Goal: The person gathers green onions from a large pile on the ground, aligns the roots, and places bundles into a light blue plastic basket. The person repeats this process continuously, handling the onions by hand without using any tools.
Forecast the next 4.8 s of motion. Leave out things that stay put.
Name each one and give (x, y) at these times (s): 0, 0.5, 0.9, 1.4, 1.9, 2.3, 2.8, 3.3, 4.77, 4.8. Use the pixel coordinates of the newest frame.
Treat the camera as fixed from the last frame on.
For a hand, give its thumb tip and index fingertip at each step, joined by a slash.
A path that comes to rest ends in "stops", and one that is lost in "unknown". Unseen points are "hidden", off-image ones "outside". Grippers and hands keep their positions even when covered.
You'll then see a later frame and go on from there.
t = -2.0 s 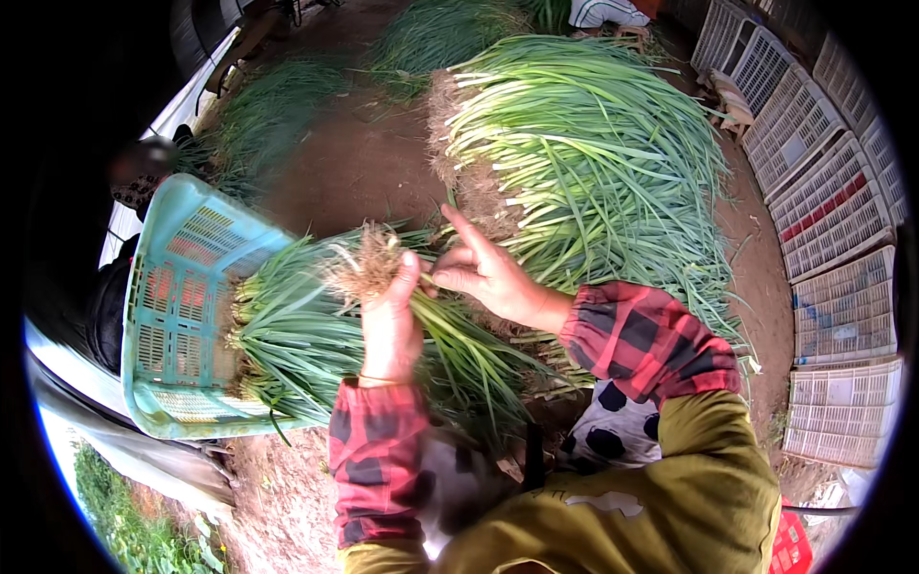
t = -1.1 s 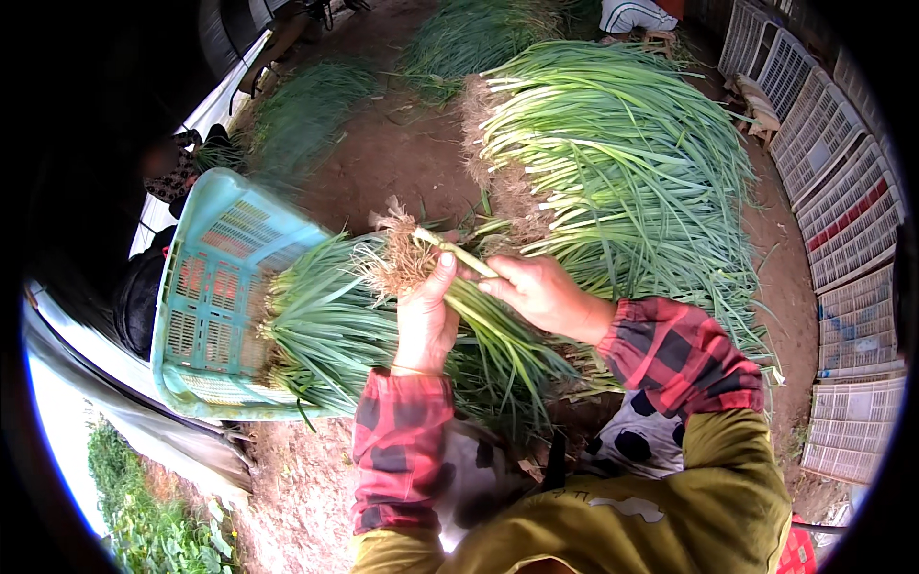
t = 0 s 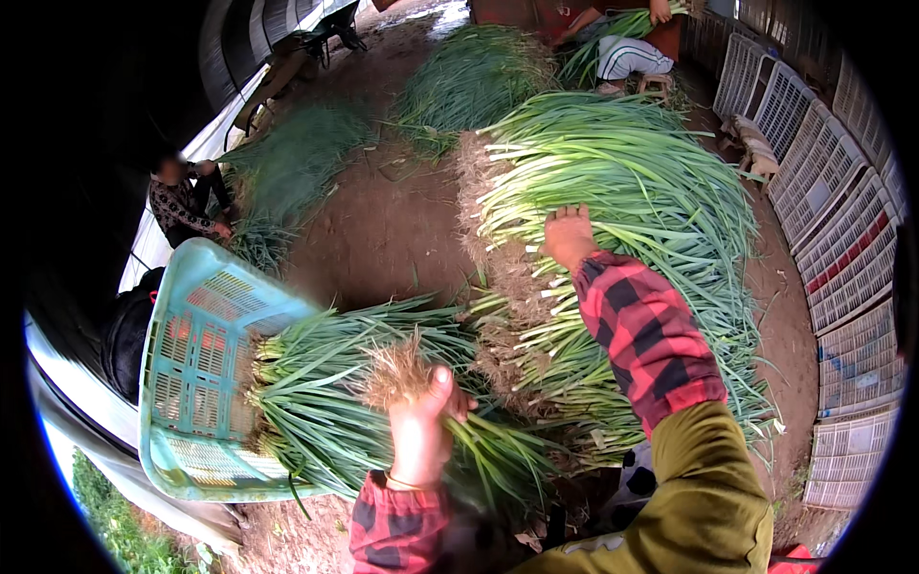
bunch of green onions: (462, 425) (439, 421) (451, 427) (449, 438) (469, 438) (476, 446) (451, 441) (446, 424) (464, 421) (463, 427)
green onion: hidden hidden hidden (573, 250) (527, 385) (537, 400) hidden hidden hidden hidden
green onion: hidden hidden hidden hidden hidden hidden hidden hidden (499, 372) (485, 401)
left hand: (438, 367)/(446, 393) (414, 375)/(423, 397) (431, 370)/(438, 399) (428, 378)/(435, 407) (450, 391)/(459, 363) (472, 407)/(460, 366) (439, 402)/(431, 390) (434, 390)/(416, 364) (443, 390)/(430, 356) (440, 393)/(430, 356)
right hand: (551, 241)/(556, 225) (547, 206)/(554, 170) (594, 277)/(589, 229) (567, 263)/(564, 255) (518, 406)/(529, 402) (532, 417)/(544, 402) (521, 333)/(530, 327) (498, 362)/(497, 350) (509, 394)/(510, 362) (498, 417)/(497, 381)

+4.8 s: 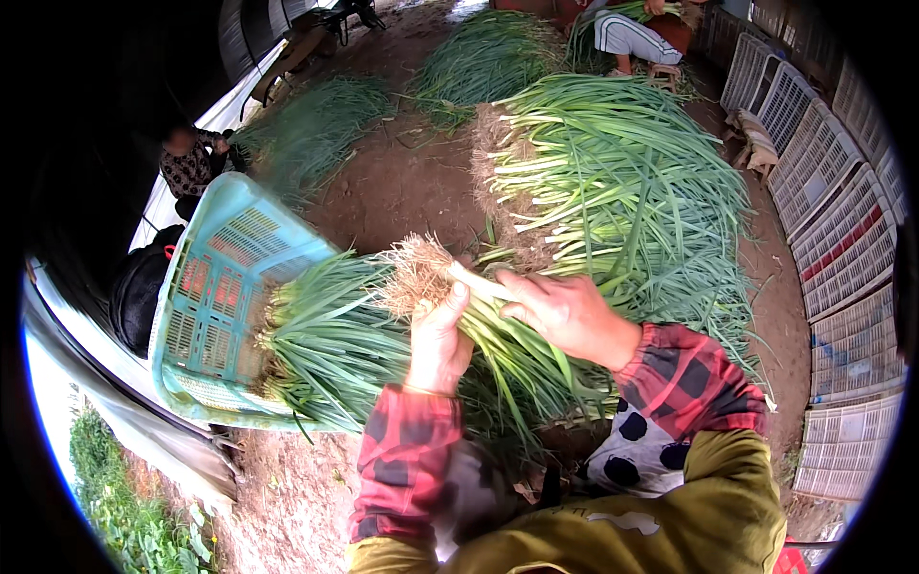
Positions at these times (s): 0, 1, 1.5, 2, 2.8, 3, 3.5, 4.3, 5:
bunch of green onions: (478, 321) (484, 330) (464, 317) (478, 331) (480, 377) (496, 395) (445, 374) (458, 340) (467, 376)
pair of green onions: hidden hidden (544, 228) (519, 281) hidden hidden hidden hidden hidden
green onion: hidden hidden hidden hidden hidden hidden hidden (559, 183) (497, 329)
left hand: (461, 283)/(453, 258) (481, 314)/(476, 276) (465, 275)/(451, 271) (475, 294)/(465, 266) (488, 344)/(467, 316) (498, 375)/(484, 348) (437, 334)/(432, 312) (455, 302)/(439, 287) (459, 353)/(450, 313)
right hand: (509, 308)/(510, 273) (497, 366)/(489, 334) (546, 231)/(544, 221) (517, 287)/(520, 302) (503, 412)/(513, 332) (504, 433)/(498, 390) (506, 331)/(518, 320) (556, 191)/(554, 182) (494, 350)/(496, 291)

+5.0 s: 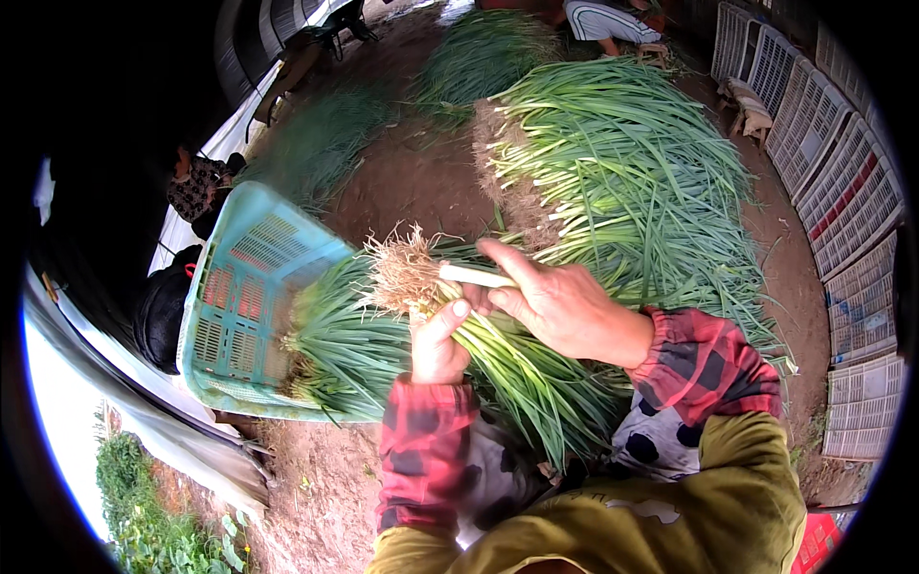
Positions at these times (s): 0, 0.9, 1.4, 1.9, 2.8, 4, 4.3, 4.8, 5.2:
bunch of green onions: (474, 327) (463, 298) (469, 286) (492, 295) (508, 321) (478, 325) (484, 323) (504, 332) (506, 330)
green onion: hidden hidden (524, 176) (500, 253) hidden hidden hidden hidden hidden
pair of green onions: hidden hidden hidden hidden hidden (553, 266) (567, 251) (564, 287) hidden
left hand: (464, 305)/(455, 272) (455, 265)/(434, 257) (462, 253)/(444, 245) (474, 262)/(456, 239) (487, 297)/(469, 244) (476, 305)/(467, 284) (478, 299)/(472, 280) (503, 302)/(494, 269) (500, 286)/(475, 256)
right hand: (496, 300)/(494, 248) (479, 223)/(476, 193) (523, 183)/(526, 174) (500, 266)/(510, 255) (488, 299)/(454, 246) (556, 262)/(555, 257) (564, 257)/(559, 242) (547, 282)/(549, 294) (513, 305)/(504, 261)

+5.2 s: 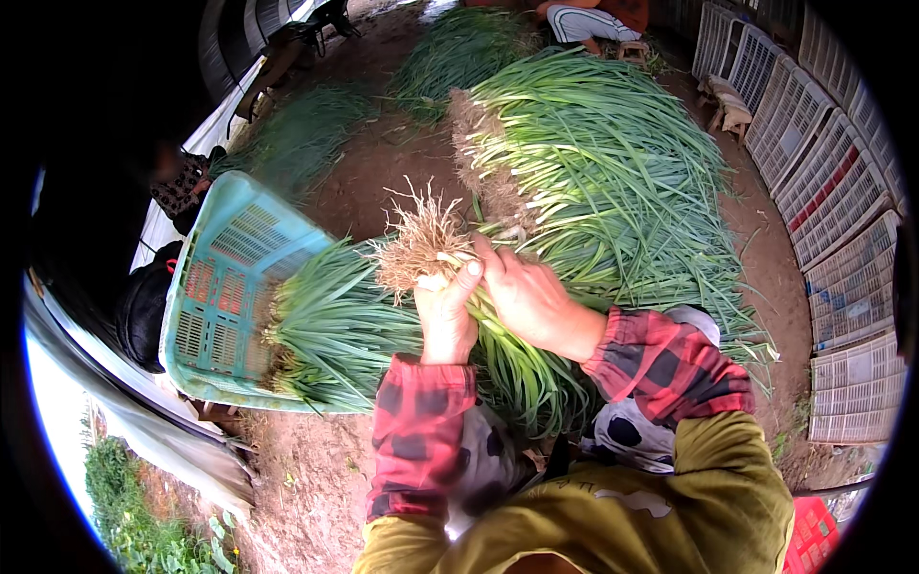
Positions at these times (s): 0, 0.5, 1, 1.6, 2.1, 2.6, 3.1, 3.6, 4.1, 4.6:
bunch of green onions: (484, 307) (488, 312) (458, 323) (445, 299) (461, 317) (443, 303) (455, 300) (492, 303) (492, 308) (494, 300)
green onion: hidden hidden hidden (533, 205) (455, 269) hidden hidden hidden hidden hidden
green onion: hidden hidden hidden hidden hidden hidden (566, 205) (530, 240) (502, 249) hidden
left hand: (476, 262)/(452, 235) (481, 280)/(455, 239) (452, 304)/(447, 274) (442, 278)/(442, 262) (458, 283)/(452, 241) (438, 282)/(412, 251) (450, 280)/(437, 257) (489, 281)/(489, 259) (475, 266)/(465, 234) (492, 264)/(462, 229)
right hand: (490, 283)/(481, 240) (484, 346)/(477, 319) (474, 300)/(461, 306) (531, 215)/(536, 200) (490, 295)/(457, 238) (507, 240)/(509, 219) (567, 210)/(565, 204) (537, 253)/(523, 215) (503, 266)/(500, 221) (480, 329)/(487, 230)

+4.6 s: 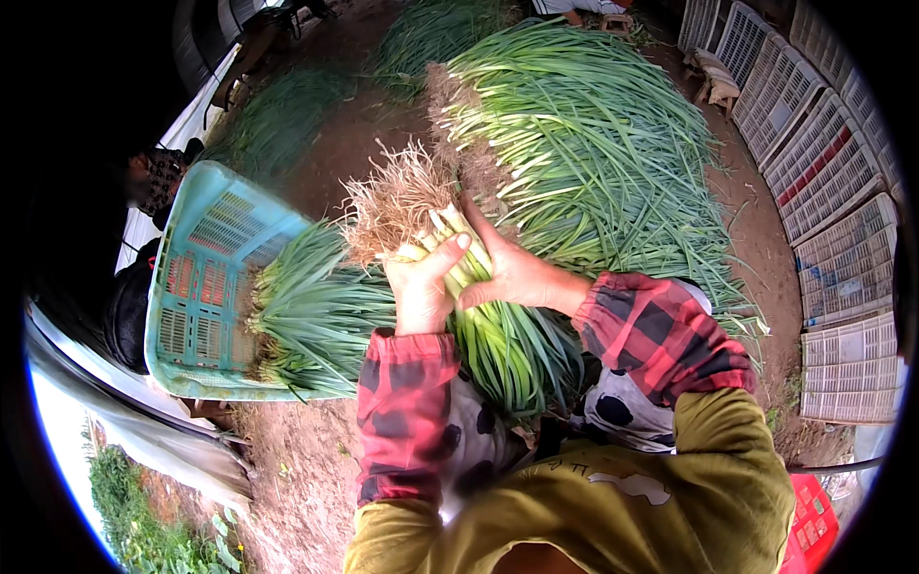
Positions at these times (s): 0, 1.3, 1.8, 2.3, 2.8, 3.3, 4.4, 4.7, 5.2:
bunch of green onions: (468, 276) (421, 252) (421, 268) (421, 293) (466, 286) (450, 278) (440, 293) (473, 309) (471, 287)
green onion: hidden (527, 192) (459, 163) (411, 244) hidden hidden hidden hidden hidden
left hand: (463, 238)/(431, 203) (426, 253)/(418, 229) (412, 245)/(408, 218) (398, 256)/(385, 219) (465, 259)/(447, 210) (442, 237)/(423, 200) (404, 258)/(373, 211) (467, 272)/(441, 214) (482, 257)/(466, 213)
right hand: (455, 306)/(459, 203) (528, 191)/(525, 187) (460, 176)/(451, 147) (413, 284)/(409, 219) (447, 311)/(448, 196) (558, 217)/(558, 170) (692, 430)/(693, 430) (720, 349)/(719, 350) (460, 194)/(437, 177)

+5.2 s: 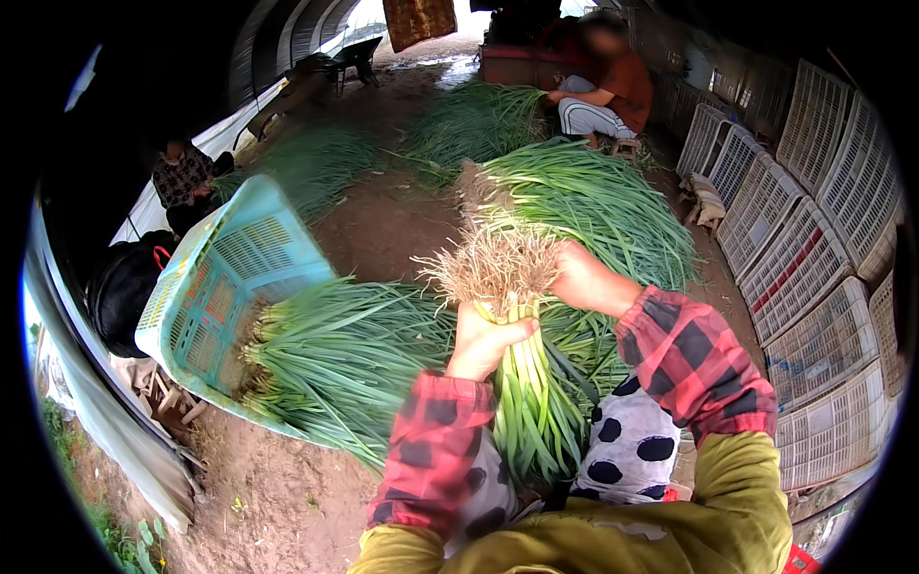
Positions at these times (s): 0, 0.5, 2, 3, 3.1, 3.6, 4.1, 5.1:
bunch of green onions: (523, 344) (521, 364) (508, 345) (499, 340) (500, 341) (530, 333) (577, 309) (316, 334)
red rubber band: hidden hidden (498, 296) (486, 294) (488, 297) (525, 294) (581, 271) (228, 313)
left hand: (536, 322)/(527, 289) (532, 304)/(527, 275) (505, 314)/(499, 274) (448, 299)/(484, 263) (447, 300)/(486, 266) (521, 293)/(518, 267) (545, 307)/(526, 261) (296, 341)/(316, 315)
right hand: (521, 275)/(506, 258) (405, 352)/(400, 338) (509, 307)/(501, 245) (515, 341)/(519, 328) (516, 344)/(519, 331) (524, 336)/(542, 286) (566, 321)/(570, 263) (395, 370)/(365, 305)

